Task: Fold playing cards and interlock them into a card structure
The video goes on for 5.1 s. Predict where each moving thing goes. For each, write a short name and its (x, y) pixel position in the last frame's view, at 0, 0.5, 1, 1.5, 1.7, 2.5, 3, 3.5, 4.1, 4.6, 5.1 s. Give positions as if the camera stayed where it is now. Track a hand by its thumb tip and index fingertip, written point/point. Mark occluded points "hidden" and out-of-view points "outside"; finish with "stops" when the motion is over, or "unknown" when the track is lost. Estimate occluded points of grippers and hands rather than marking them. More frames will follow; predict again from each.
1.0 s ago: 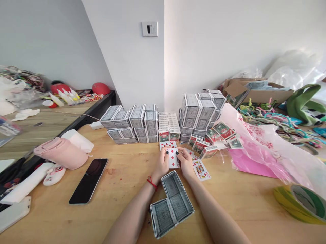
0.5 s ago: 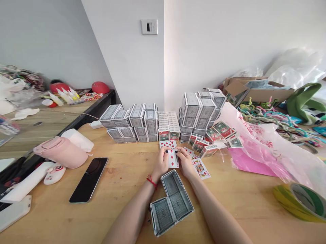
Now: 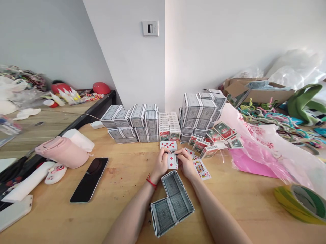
red diamonds playing card: (173, 161) (174, 161) (173, 159) (171, 159) (170, 159) (174, 153) (170, 157) (171, 154) (170, 156) (170, 159) (170, 159)
left hand: (166, 154)/(169, 154) (170, 154)/(174, 154) (173, 152)/(174, 155) (171, 152)/(170, 158) (170, 151)/(173, 156) (172, 154)/(172, 152) (168, 150)/(170, 151) (168, 152)/(171, 148) stops
right hand: (177, 155)/(176, 155) (176, 152)/(177, 156) (175, 152)/(175, 154) (173, 154)/(173, 155) (172, 154)/(174, 156) (180, 149)/(179, 144) (173, 154)/(173, 155) (176, 152)/(176, 151) (174, 153)/(175, 150) (174, 155)/(175, 155) unknown

